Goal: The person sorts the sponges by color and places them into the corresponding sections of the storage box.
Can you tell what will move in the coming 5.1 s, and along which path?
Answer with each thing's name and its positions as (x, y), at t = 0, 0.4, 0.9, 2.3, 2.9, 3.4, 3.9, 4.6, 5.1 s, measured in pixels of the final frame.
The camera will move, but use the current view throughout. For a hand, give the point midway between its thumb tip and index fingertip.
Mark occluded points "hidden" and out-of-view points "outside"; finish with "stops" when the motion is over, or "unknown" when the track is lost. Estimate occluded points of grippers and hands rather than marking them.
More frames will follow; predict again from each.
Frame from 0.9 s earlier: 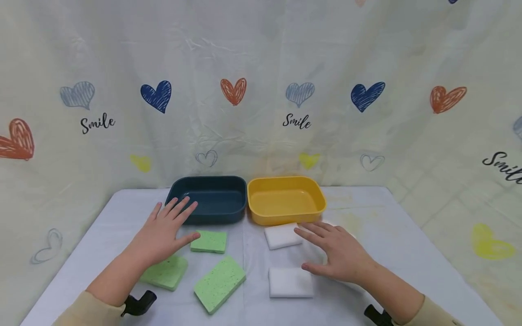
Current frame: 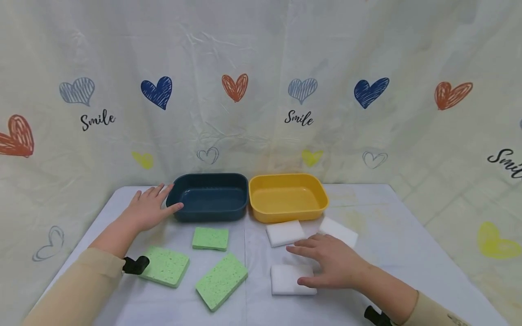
white sponge: (292, 280) (292, 280) (292, 278) (297, 257) (293, 241) (280, 227) (263, 210) (228, 195) (207, 196)
right hand: (299, 266) (296, 279) (297, 282) (306, 263) (302, 247) (291, 232) (273, 214) (237, 199) (217, 198)

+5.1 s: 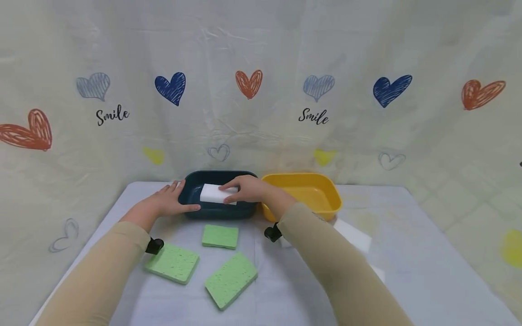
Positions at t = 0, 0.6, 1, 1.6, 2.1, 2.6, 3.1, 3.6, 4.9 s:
white sponge: (219, 195) (212, 197) stops
right hand: (228, 197) (220, 198) (218, 198) (215, 196) (220, 192) (242, 196) (281, 215) (311, 231) (311, 239)

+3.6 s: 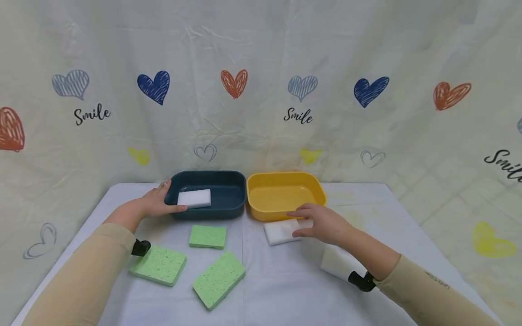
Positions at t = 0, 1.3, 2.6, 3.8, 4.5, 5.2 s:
white sponge: (283, 233) (283, 232) (277, 235) (274, 214) (246, 195) (226, 192)
right hand: (297, 228) (297, 235) (291, 240) (290, 219) (261, 199) (239, 195)

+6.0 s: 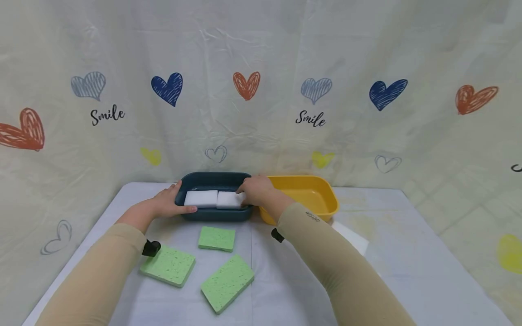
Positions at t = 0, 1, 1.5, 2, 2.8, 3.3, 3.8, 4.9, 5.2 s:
white sponge: (351, 238) (351, 238) (351, 238) (351, 238) (352, 241) (354, 237) (362, 231) (325, 206) (297, 200)
right hand: (245, 201) (278, 194) (326, 216) (358, 238) (362, 249) (366, 246) (375, 240) (338, 213) (310, 207)

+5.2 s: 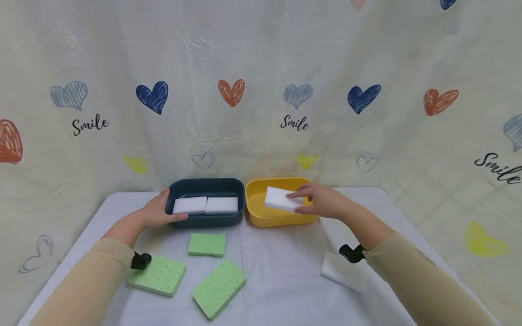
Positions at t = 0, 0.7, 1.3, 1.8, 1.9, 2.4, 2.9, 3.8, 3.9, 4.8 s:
white sponge: (284, 200) (220, 196) (194, 202) stops
right hand: (297, 207) (233, 201) (206, 205) (202, 205) (202, 204) (209, 199) (229, 198) (297, 221) (304, 228) (348, 269)

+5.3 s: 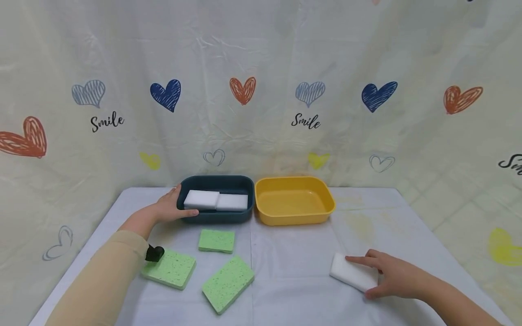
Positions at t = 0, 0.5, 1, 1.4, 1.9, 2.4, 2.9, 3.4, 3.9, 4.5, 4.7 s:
white sponge: (354, 273) (353, 264) (348, 253) (338, 240) (313, 222) (283, 207) (255, 198) (238, 196) (232, 201) stops
right hand: (363, 279) (361, 270) (356, 260) (348, 248) (325, 229) (296, 214) (268, 203) (250, 200) (244, 204) stops

